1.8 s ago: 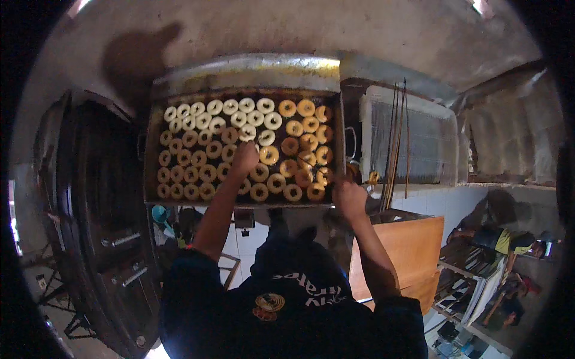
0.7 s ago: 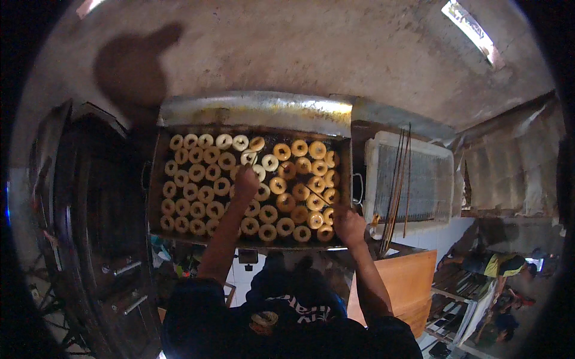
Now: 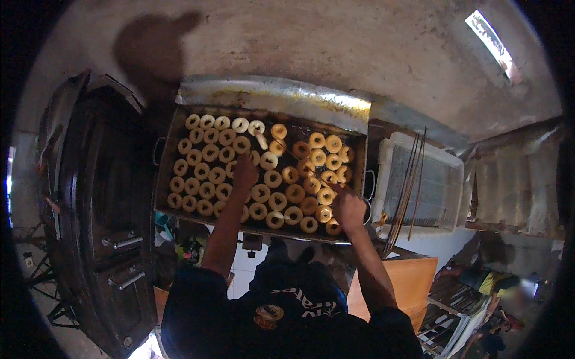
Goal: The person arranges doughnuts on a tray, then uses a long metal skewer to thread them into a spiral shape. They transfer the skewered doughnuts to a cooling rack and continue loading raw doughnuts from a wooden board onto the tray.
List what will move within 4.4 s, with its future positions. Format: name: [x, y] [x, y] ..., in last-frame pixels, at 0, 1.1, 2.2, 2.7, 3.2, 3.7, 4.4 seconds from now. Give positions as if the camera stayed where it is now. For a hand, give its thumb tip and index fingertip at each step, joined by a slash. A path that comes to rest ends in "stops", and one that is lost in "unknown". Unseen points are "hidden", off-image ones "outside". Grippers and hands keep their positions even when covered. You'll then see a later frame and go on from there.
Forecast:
short wooden turning stick: [251, 148] [271, 212] [262, 198] [242, 128] [223, 137] [244, 161] [250, 193]
short wooden turning stick: [322, 180] [364, 238] [339, 225] [288, 167] [270, 156] [300, 201] [317, 226]
left hand: [251, 165]/[246, 155] [268, 225]/[267, 221] [258, 213]/[257, 209] [240, 140]/[237, 135] [220, 150]/[218, 149] [240, 178]/[238, 171] [251, 208]/[250, 202]
right hand: [339, 199]/[333, 187] [373, 250]/[371, 242] [355, 240]/[348, 231] [313, 191]/[310, 182] [293, 178]/[287, 165] [316, 216]/[311, 205] [340, 242]/[334, 233]

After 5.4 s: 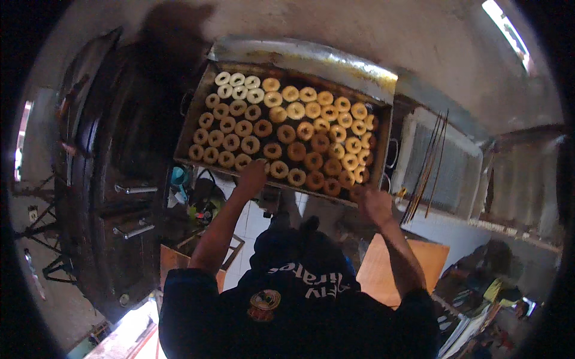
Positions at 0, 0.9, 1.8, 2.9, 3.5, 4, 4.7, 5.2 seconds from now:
short wooden turning stick: [264, 162] [252, 146] [232, 86] [238, 134] [253, 160] [229, 155] [213, 130] [224, 144]
short wooden turning stick: [338, 181] [320, 164] [266, 100] [278, 158] [308, 184] [288, 173] [278, 152] [273, 161]
left hand: [261, 174]/[258, 170] [246, 157]/[244, 147] [230, 90]/[230, 88] [233, 148]/[232, 141] [245, 171]/[245, 167] [226, 167]/[225, 164] [214, 141]/[213, 135] [224, 160]/[223, 150]
right hand: [360, 197]/[356, 189] [342, 196]/[339, 180] [287, 121]/[282, 110] [303, 182]/[302, 172] [331, 203]/[326, 193] [314, 184]/[308, 176] [298, 161]/[292, 150] [299, 177]/[294, 169]

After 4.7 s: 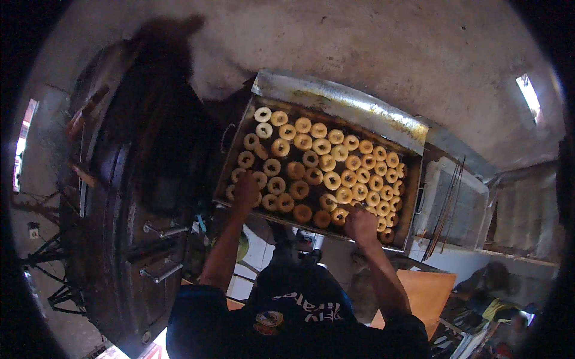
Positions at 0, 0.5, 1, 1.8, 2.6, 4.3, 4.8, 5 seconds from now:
short wooden turning stick: [252, 168] [264, 184] [257, 190] [238, 188] [253, 134] [225, 215] [241, 202] [260, 181]
short wooden turning stick: [331, 203] [325, 211] [320, 213] [308, 209] [316, 168] [290, 206] [307, 160] [328, 177]
left hand: [253, 180]/[252, 173] [264, 201]/[262, 190] [258, 202]/[256, 198] [239, 197]/[238, 192] [255, 141]/[253, 138] [233, 232]/[233, 222] [238, 223]/[238, 212] [257, 202]/[259, 190]
right hand: [350, 213]/[344, 202] [350, 229]/[346, 220] [348, 224]/[344, 219] [333, 221]/[327, 215] [338, 187]/[332, 175] [309, 211]/[306, 202] [326, 172]/[326, 167] [341, 196]/[340, 184]

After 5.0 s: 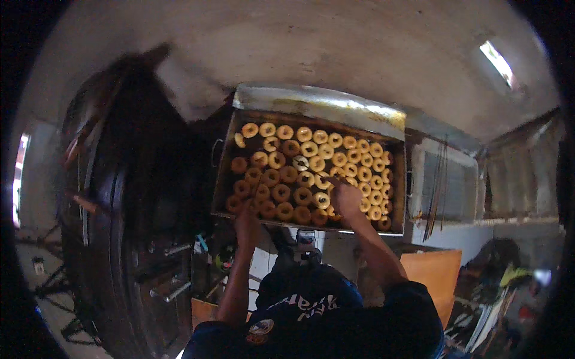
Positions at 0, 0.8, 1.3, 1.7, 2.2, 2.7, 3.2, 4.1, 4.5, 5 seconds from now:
short wooden turning stick: [255, 188] [259, 187] hidden hidden hidden hidden [298, 269] [379, 196] [383, 191] [379, 162]
short wooden turning stick: [319, 175] [333, 198] [268, 211] [247, 304] hidden hidden hidden hidden hidden hidden
long metal skewer: [444, 184] [444, 184] [444, 184] [444, 184] [444, 184] [444, 184] [446, 183] [443, 258] [418, 250] [407, 227]
left hand: [255, 209]/[255, 198] [257, 199]/[257, 191] [244, 310]/[239, 302] [242, 353]/[239, 347] outside [267, 329]/[265, 323] [300, 278]/[298, 276] [376, 196]/[372, 195] [383, 192]/[379, 190] [377, 162]/[375, 161]
right hand: [334, 191]/[331, 180] [346, 221]/[347, 212] [267, 228]/[266, 225] [254, 310]/[254, 307] [238, 344]/[239, 341] [375, 278]/[377, 274] [439, 219]/[442, 215] [434, 292]/[431, 279] [405, 294]/[406, 283] [397, 274]/[398, 262]

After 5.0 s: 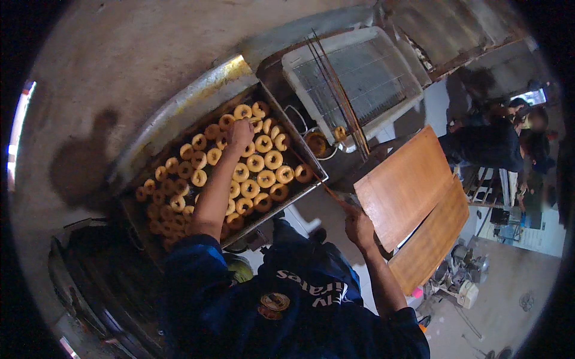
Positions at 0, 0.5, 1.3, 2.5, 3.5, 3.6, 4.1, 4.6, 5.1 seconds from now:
short wooden turning stick: [252, 123] [243, 110] [250, 145] [229, 128] [220, 127] [215, 128] [245, 163] [228, 152] [210, 143]
long metal skewer: [314, 176] [299, 159] [312, 181] [290, 148] [278, 152] [276, 148] [308, 176] [286, 170] [268, 162]
left hand: [250, 125]/[249, 125] [244, 111]/[242, 110] [245, 146]/[244, 144] [222, 130]/[221, 129] [214, 127]/[212, 127] [206, 127]/[206, 128] [236, 163]/[235, 162] [225, 156]/[223, 156] [208, 144]/[207, 145]
right hand: [352, 217]/[345, 204] [337, 198]/[332, 188] [363, 213]/[356, 203] [345, 189]/[340, 178] [333, 181]/[326, 172] [330, 178]/[324, 169] [364, 188]/[360, 181] [343, 188]/[337, 178] [330, 183]/[324, 174]

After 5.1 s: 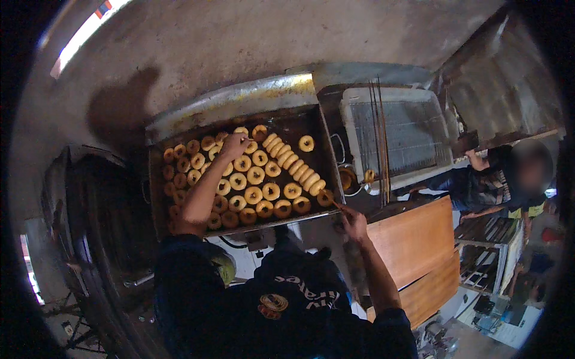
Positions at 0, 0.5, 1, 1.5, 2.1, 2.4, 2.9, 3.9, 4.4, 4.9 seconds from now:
short wooden turning stick: [252, 139] [240, 132] [249, 160] [246, 150] [234, 141] [227, 136] [222, 143] [91, 221] [144, 274] [220, 218]
long metal skewer: [303, 173] [295, 168] [306, 184] [298, 174] [286, 164] [292, 171] [288, 166] [237, 160] [229, 157] [277, 152]
left hand: [251, 139]/[249, 140] [237, 130]/[235, 132] [245, 163]/[244, 162] [238, 155]/[238, 153] [228, 141]/[227, 140] [221, 139]/[221, 140] [219, 146]/[220, 145] [105, 219]/[106, 215] [148, 291]/[150, 286] [210, 228]/[214, 223]
right hand: [345, 215]/[343, 205] [340, 207]/[337, 200] [349, 210]/[352, 207] [342, 209]/[342, 204] [330, 197]/[330, 192] [330, 198]/[333, 193] [335, 194]/[338, 192] [308, 188]/[311, 187] [297, 184]/[302, 180] [304, 205]/[303, 206]

